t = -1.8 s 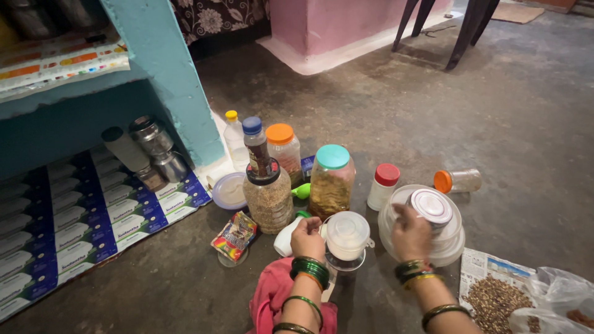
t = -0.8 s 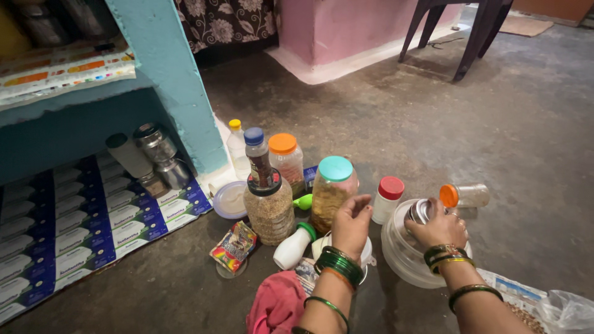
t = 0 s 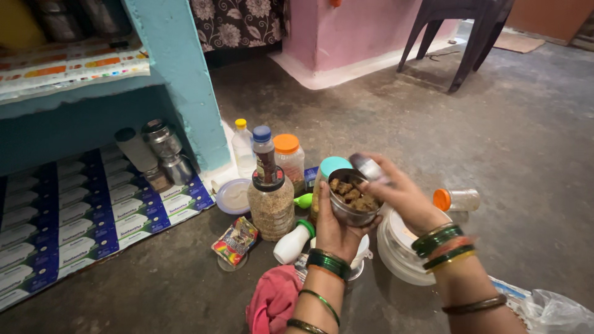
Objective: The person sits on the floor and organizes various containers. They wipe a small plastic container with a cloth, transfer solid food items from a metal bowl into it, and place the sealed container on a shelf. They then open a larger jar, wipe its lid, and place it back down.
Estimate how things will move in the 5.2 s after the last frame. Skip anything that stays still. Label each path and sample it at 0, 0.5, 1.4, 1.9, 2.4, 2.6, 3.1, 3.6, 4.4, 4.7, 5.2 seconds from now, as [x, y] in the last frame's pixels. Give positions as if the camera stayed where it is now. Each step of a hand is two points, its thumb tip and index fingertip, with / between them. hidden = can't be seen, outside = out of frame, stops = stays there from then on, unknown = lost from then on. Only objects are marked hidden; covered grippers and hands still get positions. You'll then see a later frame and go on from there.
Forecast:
small clear plastic container with hinged lid: [361, 250] [361, 250] [361, 250] [361, 250] [361, 250] [361, 250] [359, 245] [355, 254] [349, 249] [350, 249] [346, 253]
round steel bowl: [353, 199] [379, 208] [356, 205] [359, 204] [400, 196] [393, 208] [388, 209] [377, 204] [368, 203] [364, 202] [337, 198]
round steel lid: [369, 169] [440, 191] [424, 228] stops
brown food chunks: [352, 194] [377, 209] [354, 206] [356, 204] [403, 193] [394, 206] [388, 206] [378, 201] [367, 202] [362, 201] [335, 197]
left hand: [319, 185]/[352, 177] [334, 191]/[376, 185] [319, 191]/[352, 186] [323, 191]/[355, 185] [372, 223]/[346, 194] [371, 263]/[349, 208] [369, 247]/[346, 215] [329, 209]/[330, 209] [318, 207]/[313, 208] [300, 204]/[288, 203] [302, 190]/[331, 184]
right hand: [366, 189]/[361, 160] [461, 179]/[439, 178] [432, 200]/[427, 192] [366, 197]/[362, 184] [420, 192]/[416, 187] [414, 202]/[412, 197] [408, 201]/[404, 196] [396, 198]/[390, 194] [384, 199]/[380, 193] [376, 202]/[375, 190] [348, 197]/[347, 179]

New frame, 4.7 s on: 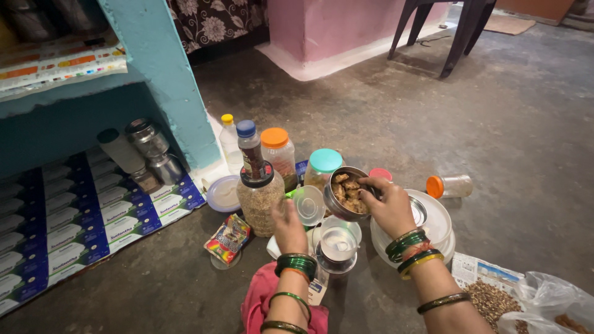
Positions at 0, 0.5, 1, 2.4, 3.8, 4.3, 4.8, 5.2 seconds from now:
small clear plastic container with hinged lid: [339, 241] [328, 248] stops
round steel bowl: [350, 194] [323, 191] [317, 201] [318, 202] [296, 197] [311, 204] stops
brown food chunks: [349, 193] [320, 190] [315, 201] [318, 199] [293, 198] [309, 211] [312, 211] [314, 204]
left hand: [287, 198]/[275, 198] [287, 185]/[316, 177] [290, 188]/[321, 182] [281, 192]/[317, 185] [258, 192]/[288, 181] [285, 191]/[314, 188] [286, 192]/[318, 190] [279, 192]/[311, 190]
right hand: [363, 193]/[362, 181] [333, 189]/[331, 171] [324, 198]/[323, 184] [334, 185]/[330, 174] [337, 222]/[333, 216] [306, 202]/[303, 189] [320, 213]/[309, 192] [319, 204]/[315, 186]

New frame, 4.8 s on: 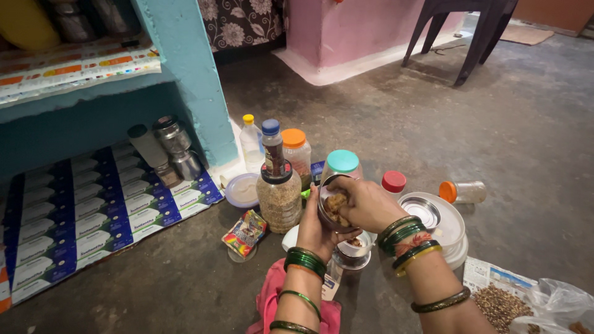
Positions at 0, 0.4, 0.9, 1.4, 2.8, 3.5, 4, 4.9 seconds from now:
round steel bowl: [335, 203] [332, 201] [318, 197] [328, 198] [334, 203] [316, 200] [317, 199] [333, 200]
brown food chunks: [337, 206] [339, 199] [359, 234] stops
left hand: [311, 187]/[341, 187] [303, 187]/[333, 187] [284, 192]/[308, 185] [296, 188]/[326, 185] [309, 188]/[341, 189] [283, 196]/[302, 189] [284, 195]/[305, 188] [307, 191]/[330, 187]
right hand: [343, 209]/[333, 188] [343, 200]/[339, 183] [359, 218]/[364, 212] [358, 187]/[358, 175] [338, 208]/[339, 196] [357, 208]/[358, 195] [361, 220]/[361, 209] [348, 213]/[335, 198]

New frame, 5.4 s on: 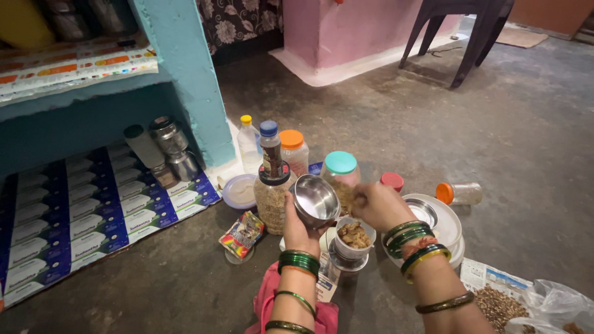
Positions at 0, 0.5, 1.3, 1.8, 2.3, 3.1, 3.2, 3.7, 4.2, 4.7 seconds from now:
small clear plastic container with hinged lid: [354, 238] [354, 238] [354, 238] [354, 238] [354, 238] [353, 242] [354, 239] [329, 209] [328, 231] [322, 222]
round steel bowl: [316, 201] [321, 198] [380, 182] [423, 217] stops
brown food chunks: [354, 236] [354, 236] [354, 236] [354, 236] [354, 236] [353, 240] [357, 237] [333, 205] [334, 220] [325, 213]
left hand: [285, 193]/[307, 187] [288, 193]/[308, 189] [328, 188]/[333, 187] [321, 199]/[324, 196] [313, 200]/[315, 198] [308, 204]/[314, 201] [309, 203]/[316, 200] [327, 190]/[317, 186] [321, 189]/[330, 179] [302, 177]/[314, 177]
right hand: [355, 205]/[354, 200] [369, 225]/[364, 216] [395, 187]/[395, 185] [434, 217]/[434, 218] [378, 211]/[378, 204] [366, 227]/[368, 231] [370, 221]/[369, 222] [355, 185]/[354, 181] [346, 157]/[342, 159] [361, 141]/[336, 151]

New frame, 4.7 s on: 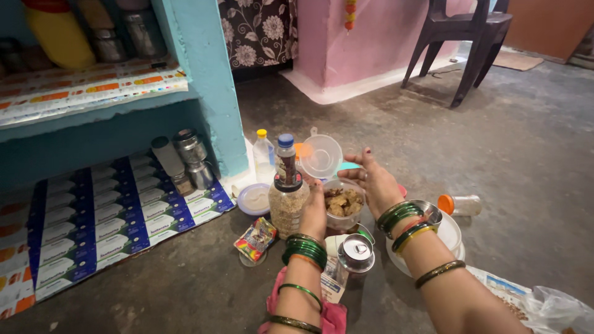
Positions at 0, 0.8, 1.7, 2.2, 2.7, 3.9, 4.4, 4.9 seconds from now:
small clear plastic container with hinged lid: [342, 205] [356, 203] [339, 196] [333, 193] [326, 187] [325, 183] [325, 174] [318, 163]
brown food chunks: [343, 202] [356, 204] hidden hidden hidden hidden hidden [316, 175]
left hand: [315, 183]/[325, 183] [317, 179]/[341, 185] [324, 190]/[332, 181] [324, 187]/[325, 177] [314, 179]/[310, 165] [341, 189]/[309, 161] [341, 180]/[307, 154] [333, 171]/[302, 143]
right hand: [369, 151]/[346, 160] [394, 147]/[356, 165] [353, 178]/[345, 169] [351, 179]/[340, 169] [346, 186]/[340, 171] [341, 193]/[338, 163] [339, 187]/[338, 153] [333, 178]/[334, 139]

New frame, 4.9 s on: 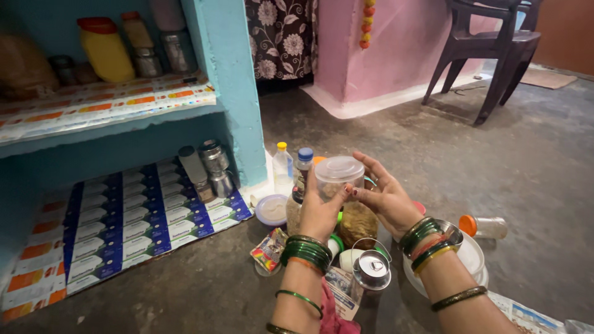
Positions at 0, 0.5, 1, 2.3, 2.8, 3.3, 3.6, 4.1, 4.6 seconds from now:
small clear plastic container with hinged lid: [339, 178] [322, 174] [273, 172] [66, 3] outside outside outside outside outside
brown food chunks: [336, 189] [319, 186] [269, 183] [59, 15] outside outside outside outside outside
left hand: [352, 186]/[322, 158] [334, 182]/[301, 156] [284, 189]/[240, 157] [78, 28]/outside outside outside outside outside outside
right hand: [352, 193]/[353, 155] [336, 188]/[338, 147] [287, 188]/[287, 142] [69, 6]/outside outside outside outside outside outside

